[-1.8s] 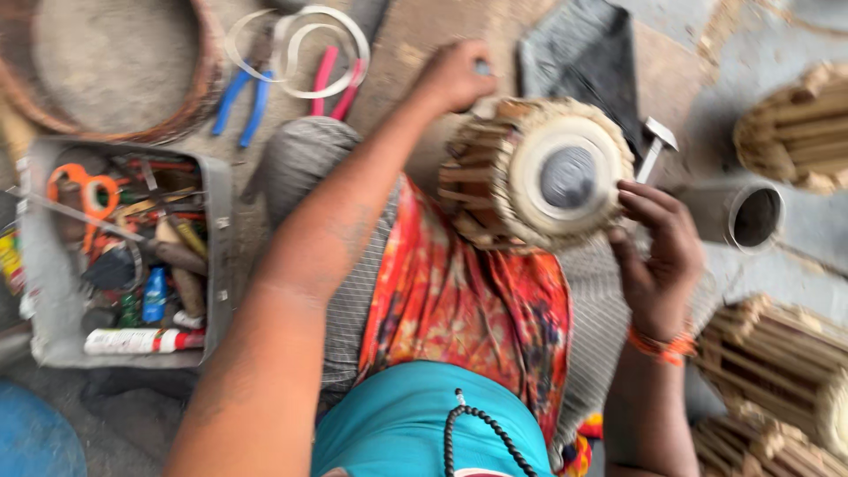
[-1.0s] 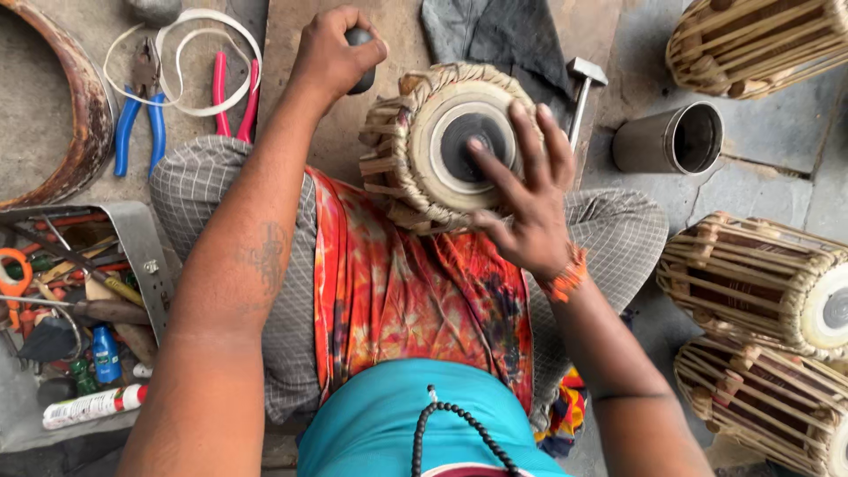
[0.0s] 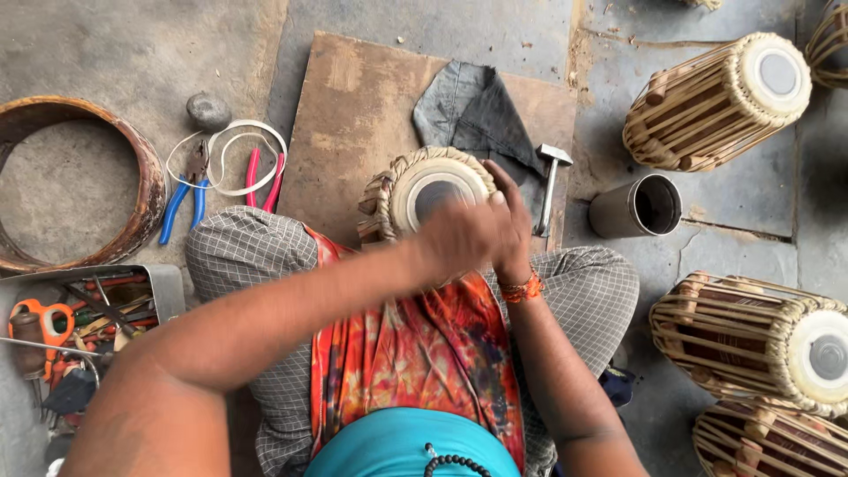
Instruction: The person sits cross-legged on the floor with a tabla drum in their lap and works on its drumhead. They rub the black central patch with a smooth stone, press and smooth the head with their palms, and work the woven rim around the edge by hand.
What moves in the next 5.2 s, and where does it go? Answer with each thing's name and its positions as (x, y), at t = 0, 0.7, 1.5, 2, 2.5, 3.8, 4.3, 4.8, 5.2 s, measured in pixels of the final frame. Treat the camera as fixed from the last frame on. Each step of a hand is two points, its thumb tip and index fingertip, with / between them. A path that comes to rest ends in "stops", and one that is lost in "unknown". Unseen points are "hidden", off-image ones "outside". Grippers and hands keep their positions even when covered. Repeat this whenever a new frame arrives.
small tabla drum with reddish-brown body: (427, 205) (420, 213) (418, 209) (410, 219) (414, 207) (411, 218) (406, 205) (375, 215) (386, 218)
left hand: (493, 196)/(508, 184) (486, 192)/(494, 184) (477, 192)/(476, 187) (480, 174)/(473, 168) (486, 199)/(481, 196) (477, 194)/(476, 197) (464, 169)/(449, 167) (461, 173)/(441, 178) (454, 177)/(443, 173)
right hand: (497, 194)/(490, 163) (488, 194)/(482, 166) (481, 193)/(475, 163) (481, 189)/(474, 164) (483, 193)/(474, 166) (479, 194)/(473, 160) (473, 191)/(471, 162) (452, 190)/(452, 162) (458, 192)/(455, 167)

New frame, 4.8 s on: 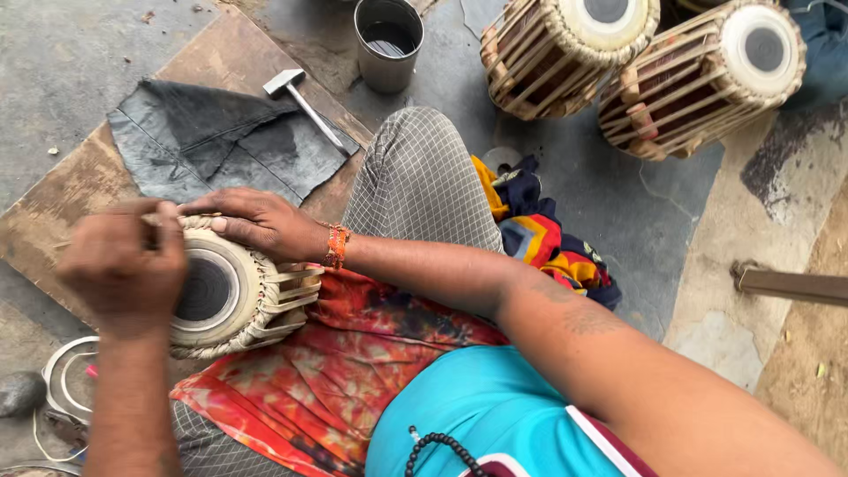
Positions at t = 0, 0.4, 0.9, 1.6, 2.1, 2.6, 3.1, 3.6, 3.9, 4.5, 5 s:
small tabla drum with reddish-brown body: (232, 289) (229, 286) (210, 281) (236, 264) (223, 264) (241, 267) (205, 277) (227, 277) (222, 284) (224, 282) (199, 282)
left hand: (199, 214)/(190, 239) (195, 228)/(182, 236) (243, 222)/(226, 227) (210, 165)/(205, 171) (216, 148)/(196, 147) (196, 168)/(170, 175) (219, 182)/(207, 188) (220, 195)/(208, 203) (212, 198)/(200, 205) (222, 202)/(205, 215) (188, 194)/(171, 198)
right hand: (219, 229)/(189, 209) (224, 225)/(198, 209) (238, 218)/(208, 198) (239, 198)/(212, 175) (242, 202)/(210, 169) (274, 206)/(244, 172) (248, 216)/(215, 185) (245, 214)/(213, 188) (247, 218)/(213, 192) (243, 217)/(213, 194) (248, 219)/(209, 198)

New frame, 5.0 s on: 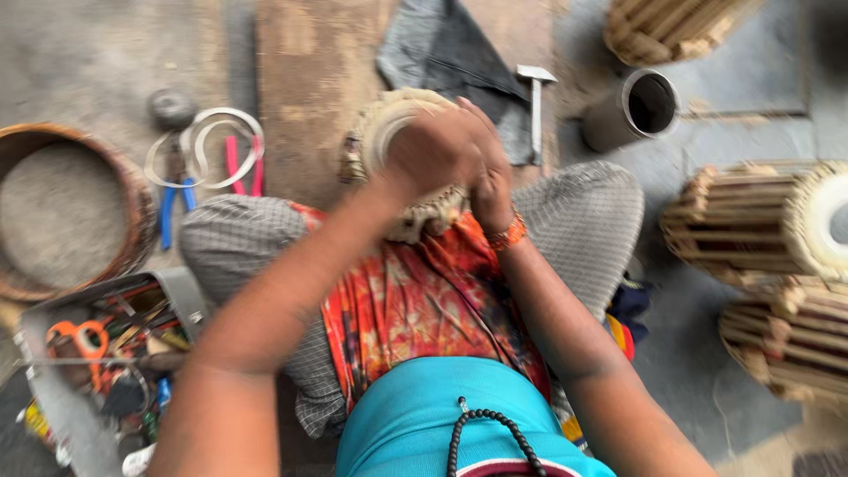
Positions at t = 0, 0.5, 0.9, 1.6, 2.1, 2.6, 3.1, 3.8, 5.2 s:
smooth black polishing stone: hidden (442, 132) (461, 78) hidden hidden hidden (412, 126) (497, 105) (501, 174)
long tool with yellow handle: (159, 338) (159, 338) (159, 338) (159, 338) (166, 348) (186, 272) (236, 260) (180, 389) (180, 389)
left hand: (452, 99)/(441, 92) (426, 181)/(396, 137) (57, 433)/(79, 417) (205, 324)/(173, 334) (167, 339)/(172, 345) (213, 294)/(208, 289) (252, 286)/(244, 279) (201, 390)/(189, 397) (23, 353)/outside
right hand: (473, 149)/(463, 113) (443, 130)/(456, 116) (447, 128)/(466, 134) (445, 92)/(464, 103) (439, 97)/(468, 106) (399, 113)/(428, 113) (393, 138)/(401, 124) (489, 113)/(478, 109) (473, 170)/(479, 156)

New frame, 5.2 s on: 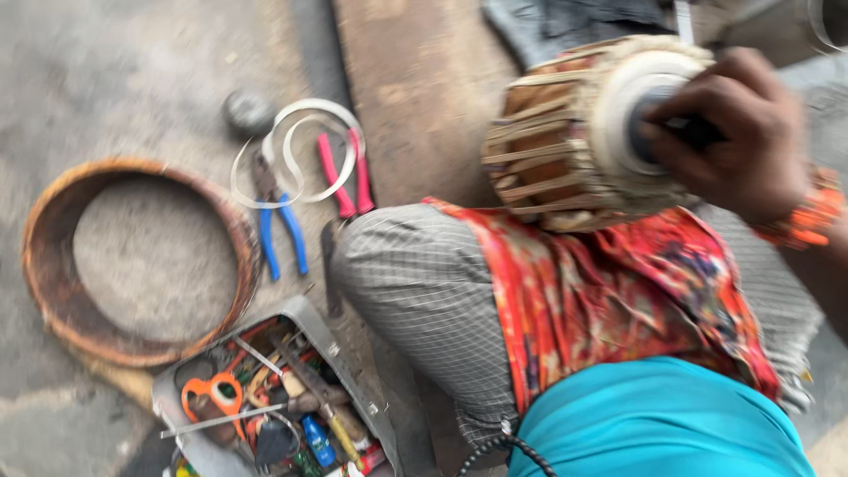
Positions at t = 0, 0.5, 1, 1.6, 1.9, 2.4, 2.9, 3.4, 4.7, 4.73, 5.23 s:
smooth black polishing stone: (692, 130) (608, 104) (667, 106) (594, 110) (577, 111) hidden hidden hidden hidden hidden hidden
steel knife with wooden handle: hidden hidden (559, 294) outside outside outside outside outside hidden hidden hidden
left hand: (133, 400)/(110, 417) (108, 320)/(52, 311) (613, 270)/(626, 215) (598, 120)/(588, 72) (573, 101)/(567, 79) (548, 40)/(562, 22) (537, 86)/(552, 72) (579, 47)/(588, 30) (635, 27)/(619, 31) (630, 18)/(615, 26) (632, 27)/(614, 45)
right hand: (655, 131)/(672, 113) (573, 123)/(583, 94) (643, 270)/(622, 229) outside outside/(840, 335) outside outside outside outside outside outside

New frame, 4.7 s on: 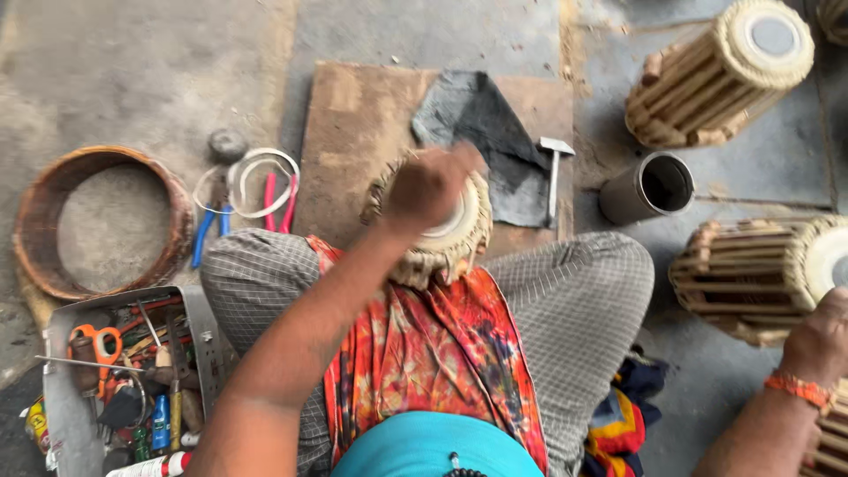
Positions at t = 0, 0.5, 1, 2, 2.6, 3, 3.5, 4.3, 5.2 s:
small tabla drum with reddish-brown body: (429, 223) (429, 223) (429, 223) (429, 223) (425, 223) (408, 203) (419, 224) (423, 224) (426, 224)
left hand: (475, 160)/(469, 163) (473, 166)/(463, 174) (481, 172)/(469, 178) (400, 125)/(396, 130) (451, 156)/(446, 157) (438, 146)/(433, 149) (460, 173)/(451, 176) (465, 190)/(456, 191) (472, 192)/(470, 185)
right hand: (836, 286)/(835, 273) (803, 281)/outside (796, 285)/(834, 274) (436, 277)/(434, 223) (438, 282)/(471, 191) (424, 271)/(457, 172) (429, 288)/(471, 187) (434, 288)/(478, 193) (434, 284)/(475, 194)

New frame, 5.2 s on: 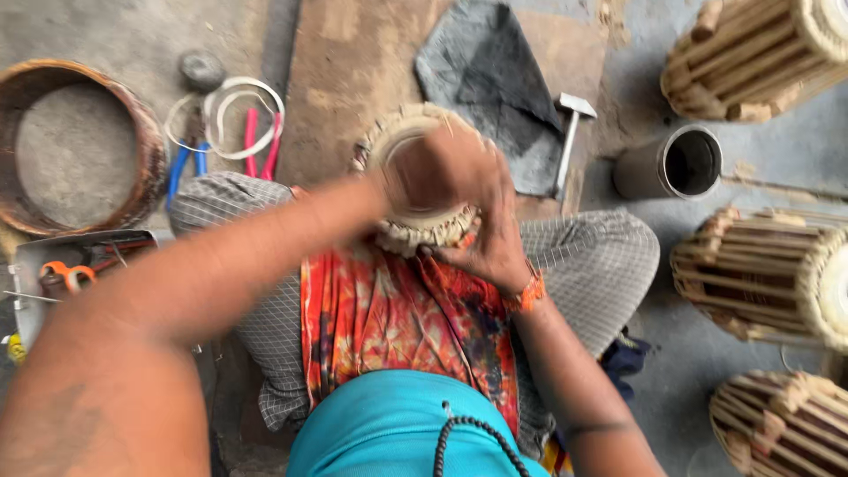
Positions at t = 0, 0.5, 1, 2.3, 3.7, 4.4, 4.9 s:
small tabla drum with reddish-brown body: (424, 179) (416, 168) (425, 188) (424, 179) (442, 187) (448, 182) (433, 193)
left hand: (479, 149)/(478, 142) (486, 141)/(472, 135) (500, 151)/(486, 141) (496, 104)/(497, 43) (439, 95)/(440, 103) (454, 121)/(466, 123) (452, 117)/(465, 114)
right hand: (428, 246)/(482, 151) (429, 247)/(481, 153) (432, 242)/(489, 150) (448, 187)/(488, 127) (414, 171)/(424, 163) (407, 191)/(409, 184) (417, 178)/(426, 171)

